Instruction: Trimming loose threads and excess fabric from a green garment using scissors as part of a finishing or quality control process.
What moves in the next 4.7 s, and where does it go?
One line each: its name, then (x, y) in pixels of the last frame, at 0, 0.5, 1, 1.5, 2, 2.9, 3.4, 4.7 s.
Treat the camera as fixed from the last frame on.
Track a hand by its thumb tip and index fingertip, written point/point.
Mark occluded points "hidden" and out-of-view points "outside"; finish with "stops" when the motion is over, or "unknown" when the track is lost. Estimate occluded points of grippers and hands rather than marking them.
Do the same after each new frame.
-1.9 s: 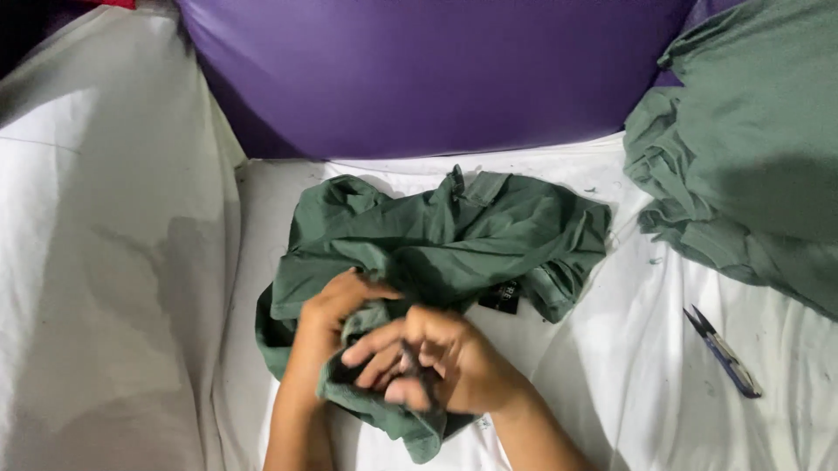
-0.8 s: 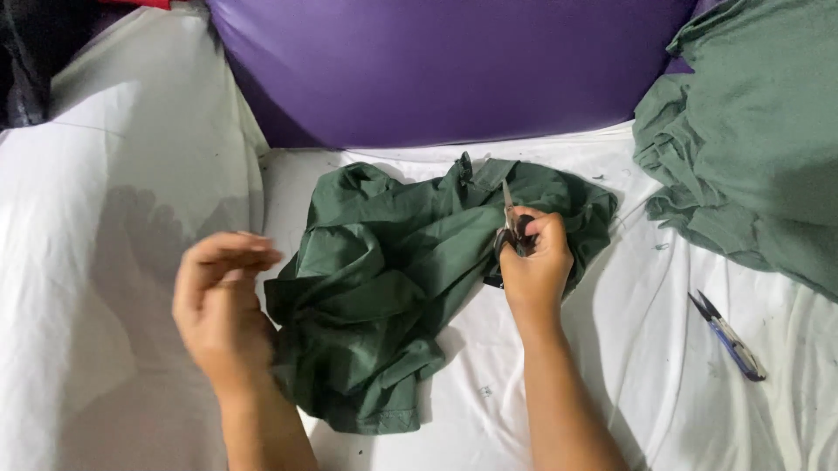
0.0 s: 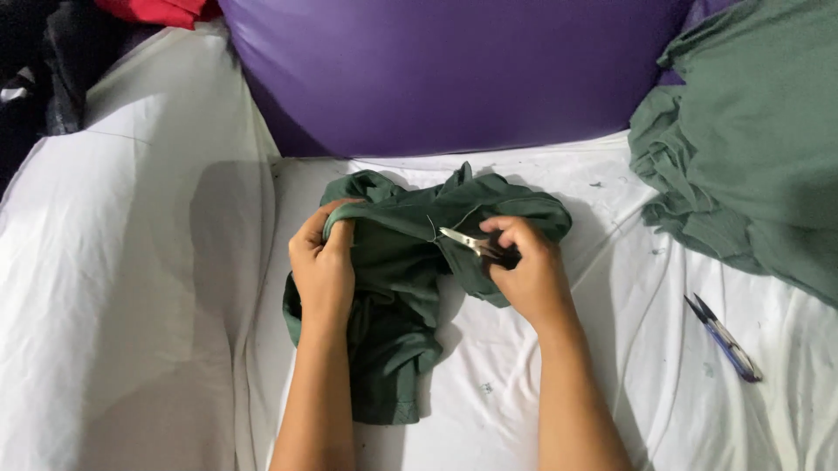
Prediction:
dark green garment: (406, 262) (401, 259) (394, 261) (395, 259) (388, 257) (402, 256) (398, 251) (411, 253)
black-handled scissors: (482, 246) (435, 255) (434, 254) (466, 330) (453, 260) (508, 230) (490, 258) (533, 233)
left hand: (345, 226)/(363, 208) (347, 244)/(357, 264) (347, 247)/(358, 264) (325, 238)/(333, 259) (312, 235)/(324, 216) (430, 259)/(433, 244) (428, 252)/(425, 251) (399, 244)/(391, 230)
right hand: (486, 256)/(503, 250) (439, 251)/(451, 257) (415, 257)/(452, 259) (444, 353)/(462, 333) (474, 274)/(481, 260) (471, 243)/(495, 240) (460, 257)/(485, 247) (482, 239)/(510, 239)

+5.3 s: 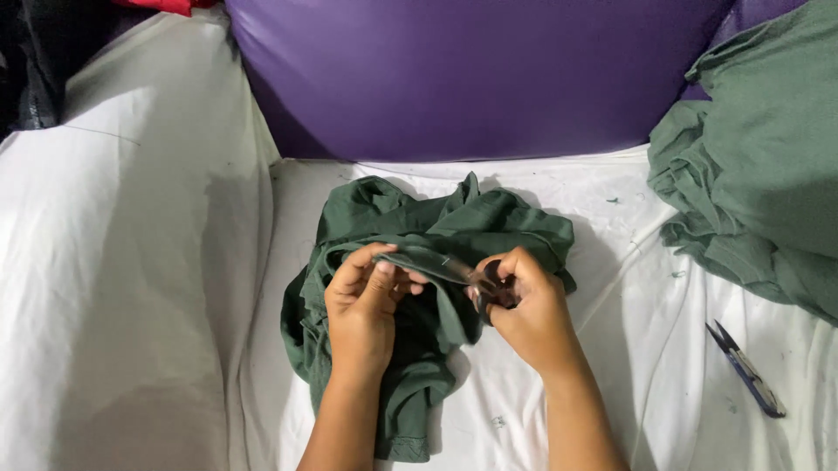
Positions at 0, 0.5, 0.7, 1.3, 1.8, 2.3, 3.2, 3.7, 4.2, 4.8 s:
black-handled scissors: (478, 281) (503, 272) (503, 270) (486, 306) (512, 332) (478, 292) (458, 286) (452, 292) (460, 290) (464, 287)
left hand: (387, 260)/(395, 249) (350, 268)/(363, 260) (398, 273)/(371, 267) (440, 303)/(432, 283) (425, 283)/(404, 250) (441, 292)/(424, 250) (410, 271)/(420, 257) (411, 273)/(421, 263) (415, 275)/(420, 258) (406, 269)/(409, 255)
right hand: (469, 294)/(498, 286) (496, 287)/(521, 274) (484, 283)/(511, 277) (462, 298)/(486, 302) (481, 362)/(503, 337) (447, 309)/(468, 277) (452, 320)/(493, 294) (442, 326)/(481, 298) (449, 314)/(493, 307) (452, 315)/(497, 293)

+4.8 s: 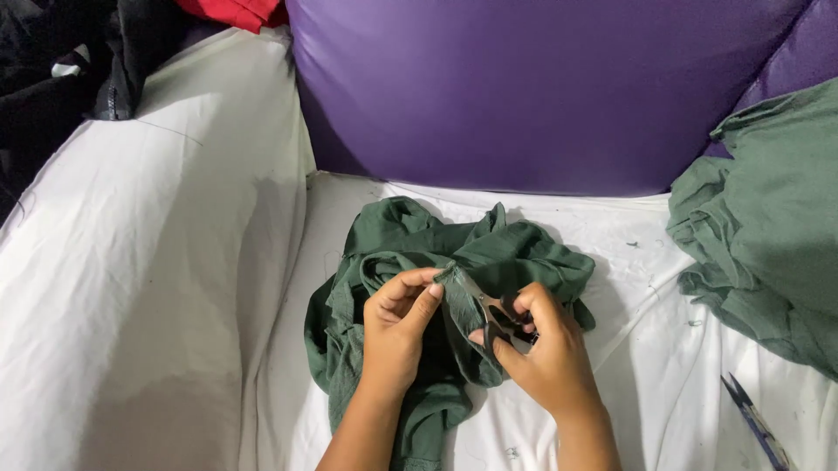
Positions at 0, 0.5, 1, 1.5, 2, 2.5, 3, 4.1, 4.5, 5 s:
black-handled scissors: (490, 311) (480, 311) (484, 311) (477, 312) (481, 317) (485, 318) (473, 318) (469, 317) (491, 308) (477, 311)
left hand: (438, 288)/(442, 274) (441, 293)/(442, 285) (429, 289)/(429, 284) (429, 290)/(428, 287) (424, 296)/(424, 301) (414, 293)/(408, 300) (424, 288)/(426, 291) (432, 294)/(433, 297) (431, 292)/(434, 292) (428, 287)/(430, 273)
right hand: (476, 338)/(521, 320) (468, 334)/(514, 316) (470, 338)/(518, 320) (471, 334)/(514, 320) (480, 348)/(513, 329) (473, 350)/(518, 332) (465, 351)/(506, 331) (462, 351)/(504, 329) (475, 336)/(516, 330) (466, 343)/(509, 332)

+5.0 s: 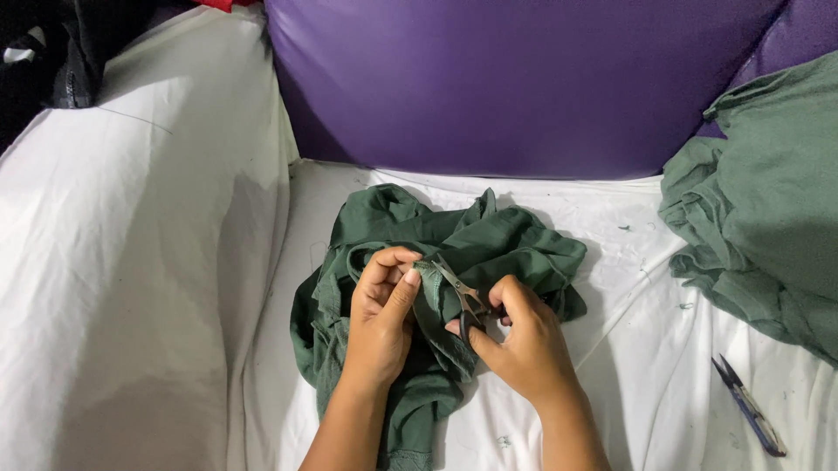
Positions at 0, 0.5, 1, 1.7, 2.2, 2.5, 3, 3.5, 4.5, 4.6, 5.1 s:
black-handled scissors: (466, 296) (470, 294) (466, 296) (485, 289) (467, 293) (466, 291) (481, 288) (500, 304) (463, 296) stops
left hand: (414, 273)/(417, 259) (434, 281)/(421, 276) (433, 284)/(419, 280) (430, 282)/(418, 280) (428, 280)/(418, 276) (430, 282)/(418, 277) (430, 281)/(420, 277) (425, 276)/(421, 271) (415, 269)/(418, 265) stops
right hand: (455, 328)/(498, 316) (458, 326)/(503, 309) (458, 323)/(501, 310) (470, 317)/(515, 305) (457, 320)/(503, 304) (467, 313)/(507, 301) (471, 306)/(513, 307) (478, 326)/(493, 306) (464, 320)/(501, 306) (466, 317)/(504, 306) (473, 316)/(500, 303)

